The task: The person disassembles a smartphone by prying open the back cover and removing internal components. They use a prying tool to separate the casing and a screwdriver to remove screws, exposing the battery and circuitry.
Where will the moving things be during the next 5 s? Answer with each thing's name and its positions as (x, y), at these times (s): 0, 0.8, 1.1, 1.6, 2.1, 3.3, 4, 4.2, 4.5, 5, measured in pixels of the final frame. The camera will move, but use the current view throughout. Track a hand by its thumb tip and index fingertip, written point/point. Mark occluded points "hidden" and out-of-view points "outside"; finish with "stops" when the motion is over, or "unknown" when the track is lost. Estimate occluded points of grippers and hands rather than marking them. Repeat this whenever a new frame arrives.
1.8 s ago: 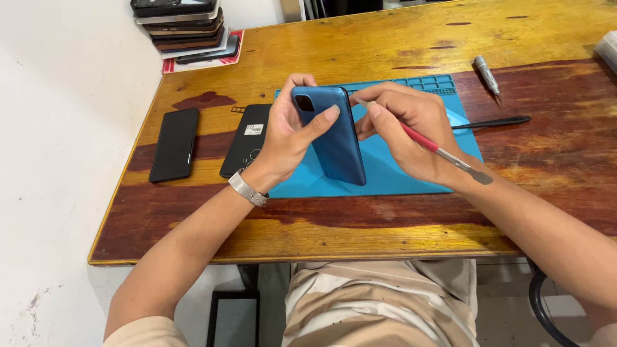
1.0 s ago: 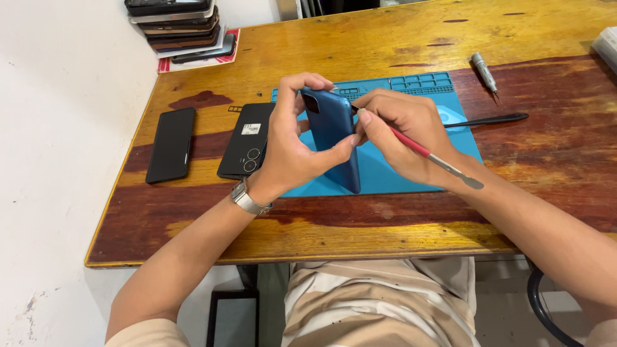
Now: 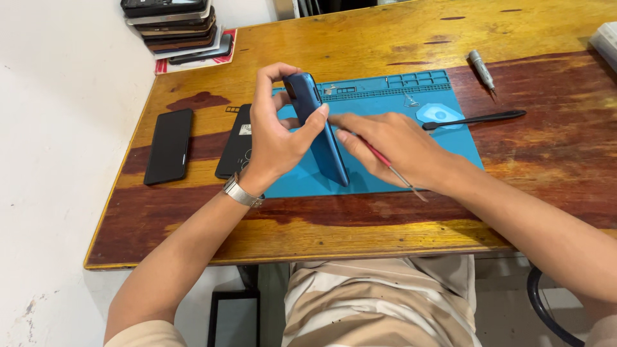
blue smartphone: (319, 130) (321, 130) (319, 131) (320, 132) (324, 136) (317, 140) (315, 134) (313, 130) (305, 126) (310, 129)
red-handled metal pry tool: (382, 159) (379, 169) (376, 170) (419, 154) (407, 141) (393, 158) (397, 157) (396, 154) (393, 151) (400, 147)
left hand: (326, 109)/(297, 73) (328, 110)/(292, 66) (327, 113)/(294, 76) (330, 117)/(299, 89) (341, 131)/(306, 103) (327, 130)/(292, 107) (320, 117)/(286, 102) (315, 111)/(284, 93) (304, 100)/(279, 89) (311, 108)/(283, 90)
right hand: (341, 139)/(333, 127) (344, 144)/(347, 143) (345, 146)/(348, 144) (373, 114)/(370, 91) (353, 116)/(353, 114) (344, 140)/(347, 136) (350, 147)/(354, 148) (351, 150)/(355, 148) (350, 151)/(357, 151) (348, 146)/(353, 145)

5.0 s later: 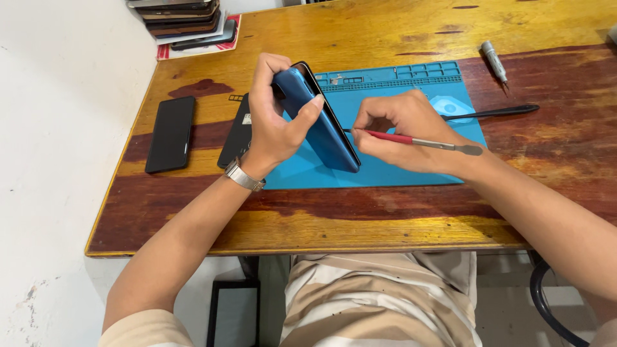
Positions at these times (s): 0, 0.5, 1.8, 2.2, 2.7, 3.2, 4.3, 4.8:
blue smartphone: (319, 120) (323, 127) (333, 138) (335, 140) (336, 142) (338, 142) (329, 134) (330, 134)
red-handled metal pry tool: (412, 141) (413, 142) (425, 153) (427, 154) (427, 154) (419, 160) (408, 157) (406, 160)
left hand: (320, 98)/(292, 78) (326, 113)/(294, 87) (343, 139)/(311, 106) (347, 146)/(316, 112) (354, 153)/(326, 114) (353, 150)/(327, 114) (337, 132)/(307, 99) (341, 132)/(316, 95)
right hand: (358, 138)/(362, 137) (358, 137)/(363, 137) (359, 131)/(365, 128) (361, 127)/(366, 125) (364, 124)/(369, 120) (361, 123)/(372, 118) (355, 127)/(362, 124) (355, 128)/(355, 112)

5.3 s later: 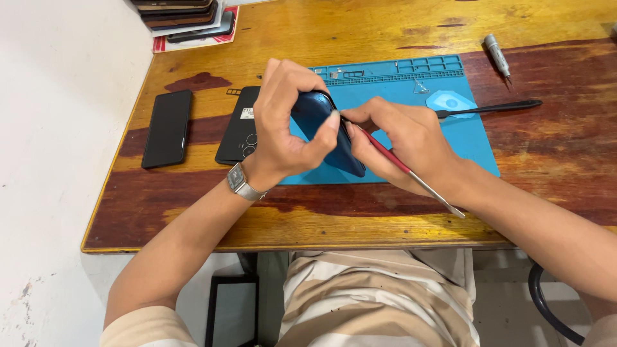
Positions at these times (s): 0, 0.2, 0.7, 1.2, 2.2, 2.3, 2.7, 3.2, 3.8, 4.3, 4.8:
blue smartphone: (332, 133) (331, 133) (329, 131) (327, 131) (306, 112) (306, 113) (307, 111) (311, 113) (315, 116) (319, 119) (314, 134)
red-handled metal pry tool: (400, 164) (400, 165) (404, 161) (403, 161) (396, 154) (399, 151) (409, 141) (407, 141) (407, 145) (410, 148) (418, 156)
left hand: (334, 113)/(320, 96) (331, 102)/(319, 95) (329, 104)/(319, 86) (325, 105)/(316, 99) (282, 63)/(276, 72) (280, 63)/(274, 72) (279, 61)/(272, 73) (281, 65)/(276, 75) (292, 73)/(282, 77) (303, 84)/(289, 83) (308, 97)/(292, 96)
right hand: (350, 132)/(350, 119) (350, 133)/(348, 119) (353, 127)/(352, 113) (352, 128)/(349, 114) (354, 142)/(356, 135) (356, 142)/(359, 137) (365, 146)/(364, 144) (361, 141)/(360, 135) (361, 138)/(357, 135) (360, 137)/(356, 132) (363, 118)/(341, 91)

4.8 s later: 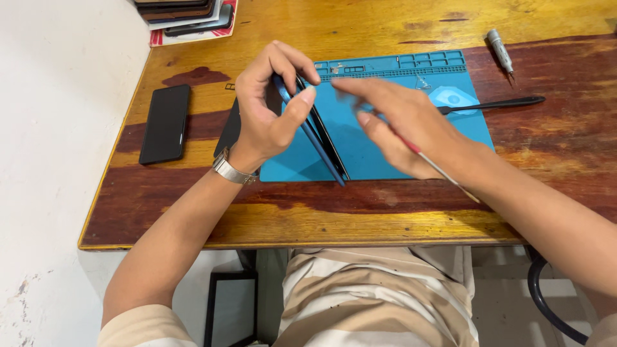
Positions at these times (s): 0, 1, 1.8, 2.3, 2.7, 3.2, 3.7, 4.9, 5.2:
blue smartphone: (314, 130) (329, 138) (333, 137) (334, 138) (330, 138) (314, 141) (313, 142) (313, 109) (312, 113)
red-handled metal pry tool: (418, 152) (407, 144) (406, 143) (403, 144) (402, 146) (387, 166) (384, 176) (363, 163) (372, 148)
left hand: (308, 93)/(291, 92) (333, 138)/(327, 108) (328, 143)/(326, 102) (323, 145)/(325, 102) (323, 145)/(324, 99) (325, 147)/(326, 92) (303, 148)/(308, 110) (281, 47)/(313, 54) (296, 75)/(328, 38)
right hand: (364, 115)/(341, 87) (348, 179)/(341, 127) (357, 180)/(336, 116) (358, 182)/(336, 115) (353, 182)/(340, 123) (334, 187)/(317, 120) (333, 195)/(317, 123) (334, 150)/(346, 124) (343, 149)/(359, 131)

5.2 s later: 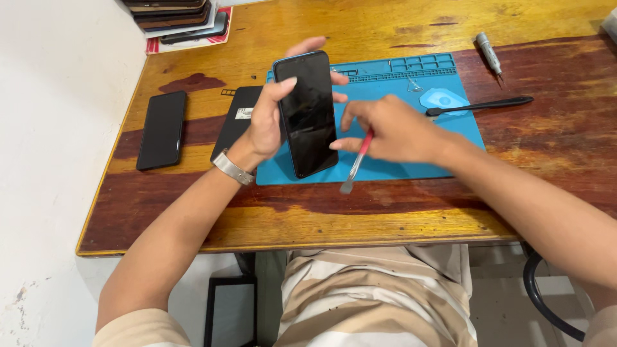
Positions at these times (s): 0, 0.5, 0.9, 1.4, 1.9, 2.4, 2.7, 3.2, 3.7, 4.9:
blue smartphone: (307, 115) (319, 118) (333, 126) (342, 135) (342, 136) (342, 134) (340, 132) (331, 130) (324, 125) (326, 112)
red-handled metal pry tool: (364, 148) (378, 98) (352, 116) stops
left hand: (290, 78)/(321, 41) (290, 73)/(310, 48) (325, 101)/(339, 68) (345, 134)/(352, 74) (342, 138)/(353, 75) (332, 139)/(349, 72) (327, 136)/(345, 68) (315, 125)/(344, 75) (305, 97)/(338, 86) (340, 92)/(326, 83)
right hand: (339, 150)/(354, 132) (393, 115)/(403, 98) (370, 80)/(384, 39) (354, 129)/(340, 76) (355, 133)/(341, 79) (356, 138)/(343, 77) (353, 145)/(340, 75) (342, 165)/(332, 65) (337, 179)/(328, 74) (346, 170)/(323, 93)

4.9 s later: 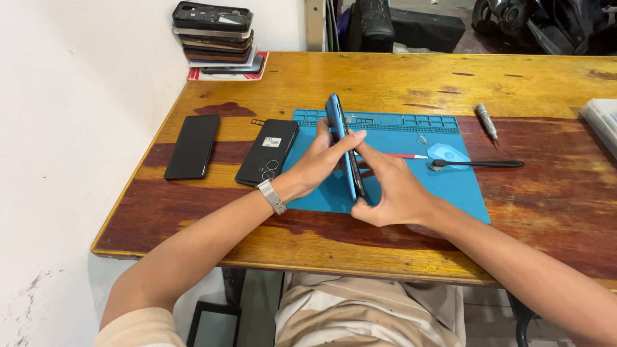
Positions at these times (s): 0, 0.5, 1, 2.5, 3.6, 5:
blue smartphone: (346, 149) (339, 144) (332, 154) (332, 149) (326, 135) (338, 142)
left hand: (361, 135)/(346, 126) (346, 120)/(344, 133) (332, 118)/(345, 139) (317, 108)/(335, 142) (315, 100)/(324, 128) (336, 109)/(319, 97)
right hand: (359, 202)/(348, 134) (357, 196)/(346, 144) (354, 201)/(342, 149) (353, 187)/(344, 153) (352, 181)/(355, 119) (372, 177)/(352, 146)

